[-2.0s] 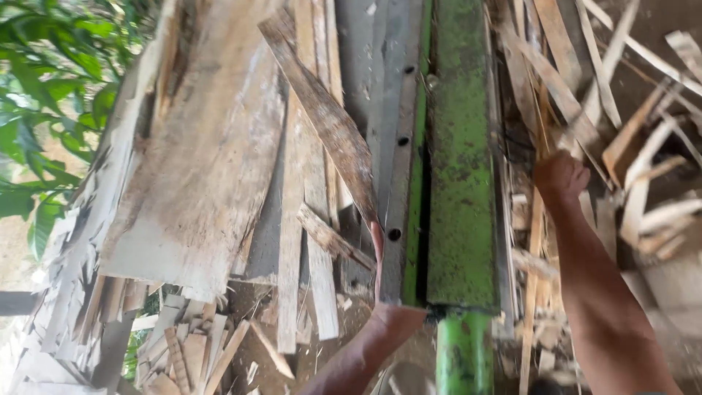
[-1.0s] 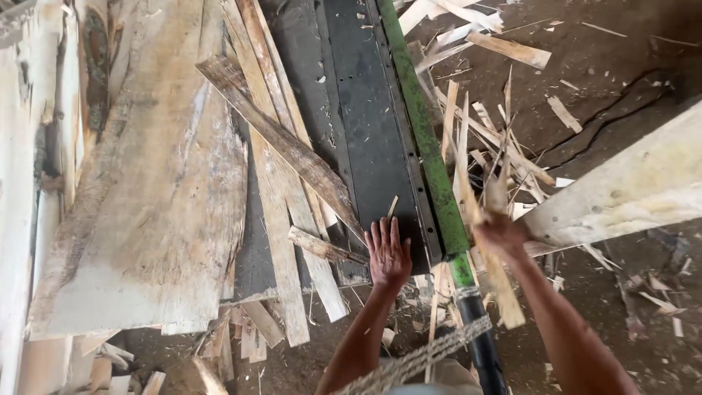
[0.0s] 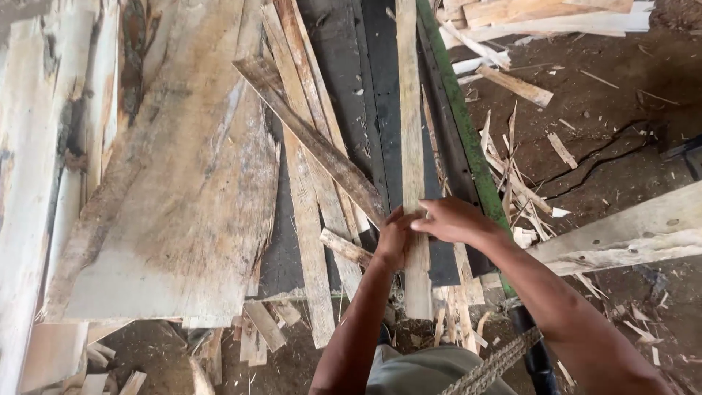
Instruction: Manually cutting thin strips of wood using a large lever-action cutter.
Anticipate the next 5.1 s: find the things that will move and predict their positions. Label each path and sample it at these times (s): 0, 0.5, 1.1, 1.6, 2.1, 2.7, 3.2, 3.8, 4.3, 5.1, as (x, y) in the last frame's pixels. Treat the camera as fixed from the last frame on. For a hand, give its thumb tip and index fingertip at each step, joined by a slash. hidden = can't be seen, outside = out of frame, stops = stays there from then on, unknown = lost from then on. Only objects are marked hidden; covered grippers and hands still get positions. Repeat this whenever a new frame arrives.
green cutter lever with blade and black handle: (466, 165) (471, 169) (462, 171) (466, 187) (473, 191) (471, 197) (479, 200) (466, 176) (470, 175) (474, 179)
long pale wood strip: (411, 154) (403, 184) (417, 177) (431, 201) (432, 190) (443, 193) (438, 194) (417, 184) (416, 176) (436, 177)
left hand: (406, 213)/(408, 205) (419, 283)/(411, 271) (441, 306)/(424, 277) (452, 306)/(436, 279) (444, 262)/(430, 238) (447, 247)/(441, 222) (441, 222)/(429, 207) (428, 271)/(424, 258) (423, 254)/(421, 243) (451, 243)/(445, 232)
right hand: (423, 222)/(426, 204) (532, 329)/(526, 315) (515, 335)/(516, 309) (513, 345)/(523, 319) (508, 343)/(525, 321) (507, 338)/(522, 320) (515, 342)/(532, 320) (521, 344)/(528, 316) (526, 347)/(534, 311) (512, 336)/(530, 321)

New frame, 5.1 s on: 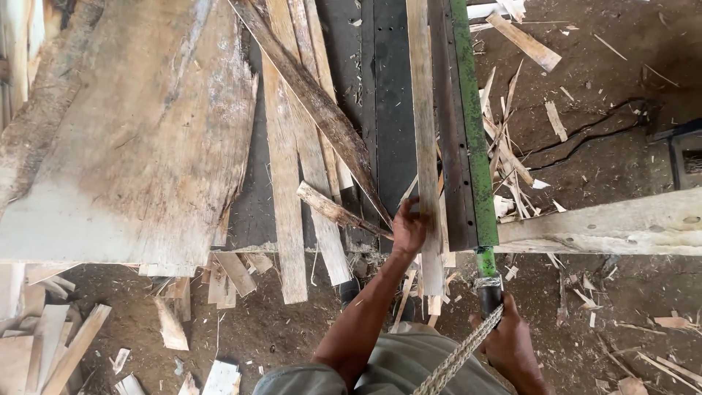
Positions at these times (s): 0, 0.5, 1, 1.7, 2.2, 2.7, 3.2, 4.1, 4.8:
green cutter lever with blade and black handle: (468, 148) (458, 142) (465, 137) (446, 149) (462, 152) (456, 179) (472, 173) (477, 189) (477, 189)
long pale wood strip: (424, 137) (417, 141) (412, 140) (402, 144) (388, 148) (382, 175) (343, 164) (362, 158) hidden
left hand: (428, 211)/(423, 199) (410, 201)/(413, 196) (407, 213)/(408, 207) (398, 218)/(396, 207) (374, 262)/(377, 251) (369, 286)/(370, 277) (331, 288)/(334, 268) (352, 264)/(347, 229) (328, 233)/(316, 213)
right hand: (472, 313)/(492, 299) (465, 309)/(480, 293) (463, 313)/(482, 295) (448, 299)/(459, 282) (458, 321)/(464, 294) (464, 312)/(466, 292) (467, 307)/(469, 304) (343, 342)/(345, 348) (361, 192)/(377, 154)

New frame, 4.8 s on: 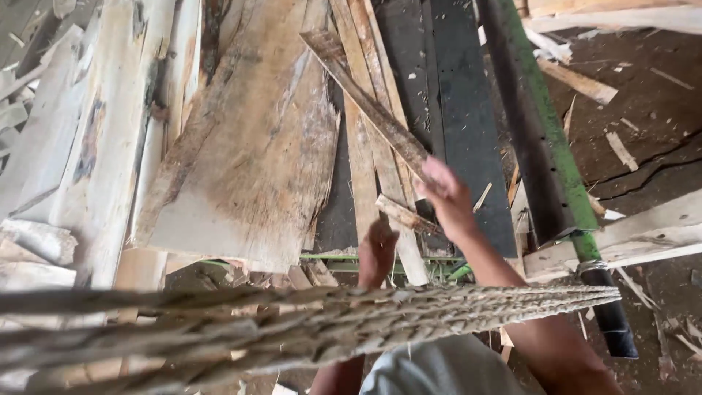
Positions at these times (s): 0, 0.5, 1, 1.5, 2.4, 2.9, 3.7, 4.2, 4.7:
green cutter lever with blade and black handle: (543, 143) (543, 143) (543, 143) (543, 143) (543, 143) (515, 134) (512, 139) (521, 138) (500, 152)
dark brown tapered wood strip: (378, 115) (368, 124) (373, 141) (372, 133) (449, 155) (458, 150) (470, 154) (470, 161) (465, 154)
left hand: (395, 231)/(383, 216) (365, 279)/(366, 268) (389, 235)/(381, 223) (423, 213)/(416, 214) (454, 245)/(441, 221) (463, 261)/(449, 230) (476, 234)/(463, 212) (474, 236)/(460, 212) (470, 230)/(461, 205)
right hand: (425, 186)/(436, 159) (442, 228)/(446, 209) (440, 230)/(439, 227) (427, 280)/(428, 252) (512, 297)/(507, 273) (545, 295)/(553, 261) (530, 291)/(556, 257) (539, 290)/(564, 251) (522, 290)/(537, 268)

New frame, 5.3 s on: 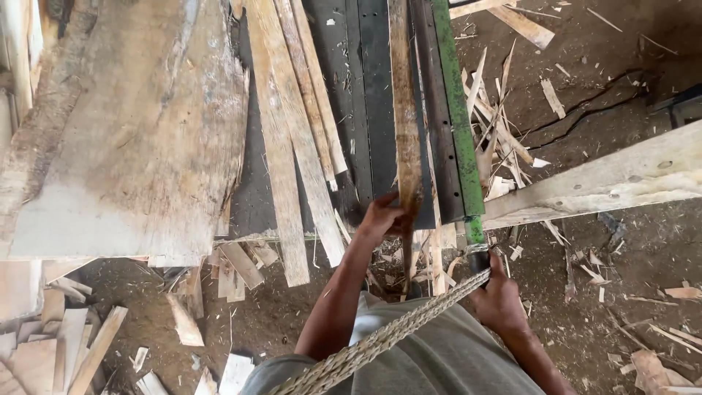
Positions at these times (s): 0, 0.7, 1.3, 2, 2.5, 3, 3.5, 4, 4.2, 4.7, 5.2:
green cutter lever with blade and black handle: (452, 126) (457, 136) (476, 138) (482, 130) (475, 152) (488, 156) (470, 142) (481, 142) (479, 141) (484, 131) (483, 133)
dark brown tapered wood strip: (406, 121) (378, 145) (282, 121) (235, 188) (224, 197) (296, 169) (292, 171) (288, 161) (288, 160) (258, 179) (274, 148)
left hand: (407, 207)/(400, 188) (355, 235)/(358, 233) (321, 236)/(322, 218) (279, 194)/(279, 184) (307, 185)/(307, 179) (361, 165)/(359, 163) (361, 166)/(358, 162) (365, 162)/(362, 161) (363, 155)/(361, 154) (325, 136)/(327, 139) (331, 123)/(335, 117)
right hand: (476, 285)/(485, 253) (471, 281)/(485, 253) (499, 268)/(478, 251) (482, 236)/(487, 219) (483, 295)/(497, 255) (514, 299)/(525, 268) (499, 292)/(502, 262) (513, 282)/(516, 255) (516, 291)/(516, 258) (507, 308)/(520, 282) (506, 314)/(532, 287)

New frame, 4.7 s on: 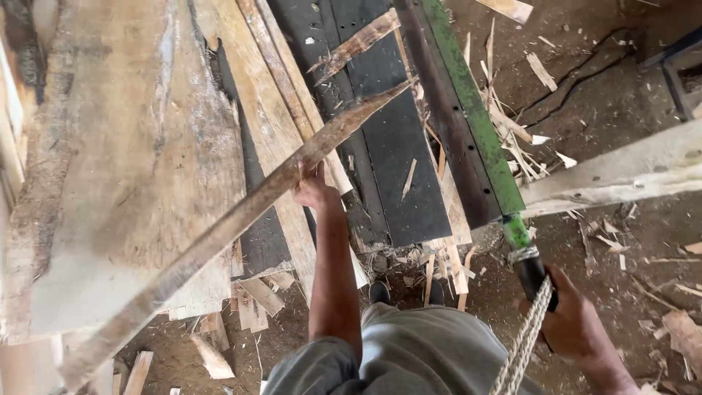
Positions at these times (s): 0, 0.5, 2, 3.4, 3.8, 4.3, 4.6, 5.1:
green cutter lever with blade and black handle: (466, 126) (463, 125) (450, 129) (483, 123) (465, 107) (450, 107) (459, 110) (457, 108)
dark brown tapered wood strip: (241, 217) (252, 174) (265, 181) (236, 218) (239, 181) (307, 164) (334, 172) (378, 162)
left hand: (301, 158)/(304, 159) (305, 136)/(307, 129) (333, 151)/(329, 150) (322, 184)/(313, 179) (301, 164)/(298, 160) (314, 175)/(302, 158) (330, 179)/(324, 160) (372, 174)/(368, 159)
right hand: (523, 301)/(531, 270) (522, 304)/(542, 269) (505, 307)/(524, 270) (579, 281)/(565, 241) (524, 274)/(512, 256) (503, 273)/(504, 249) (515, 275)/(518, 244) (506, 273)/(514, 238)

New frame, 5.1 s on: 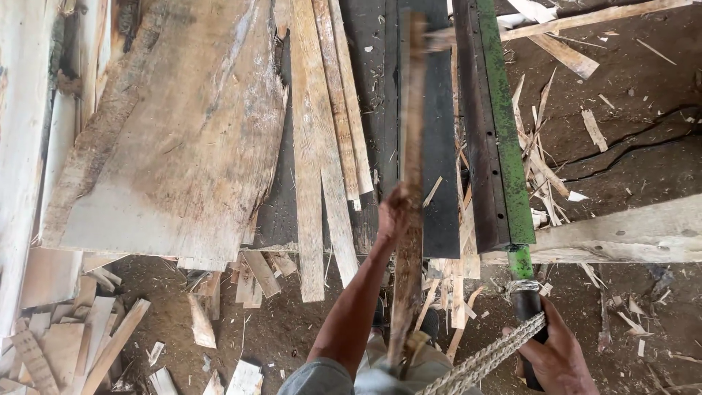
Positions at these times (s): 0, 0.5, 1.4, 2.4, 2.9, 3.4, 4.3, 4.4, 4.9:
green cutter lever with blade and black handle: (497, 154) (503, 147) (464, 194) (473, 189) (403, 232) (386, 243) stops
dark brown tapered wood strip: (410, 187) (414, 172) (299, 178) (325, 183) (309, 208) (297, 224) (320, 210) (322, 197) (265, 171)
left hand: (401, 197)/(402, 181) (410, 179)/(407, 170) (382, 181)/(370, 173) (384, 217)/(376, 207) (362, 257)/(358, 248) (324, 259)/(335, 249) (352, 269)/(347, 257) (352, 265)/(342, 247) (326, 245)/(328, 234)
right hand: (506, 327)/(524, 296) (504, 320)/(523, 293) (510, 330)/(516, 305) (512, 315)/(518, 298) (505, 284)/(503, 272) (410, 315)/(407, 302) (401, 331)/(401, 319) (391, 318)/(392, 307) (384, 252)/(399, 216)

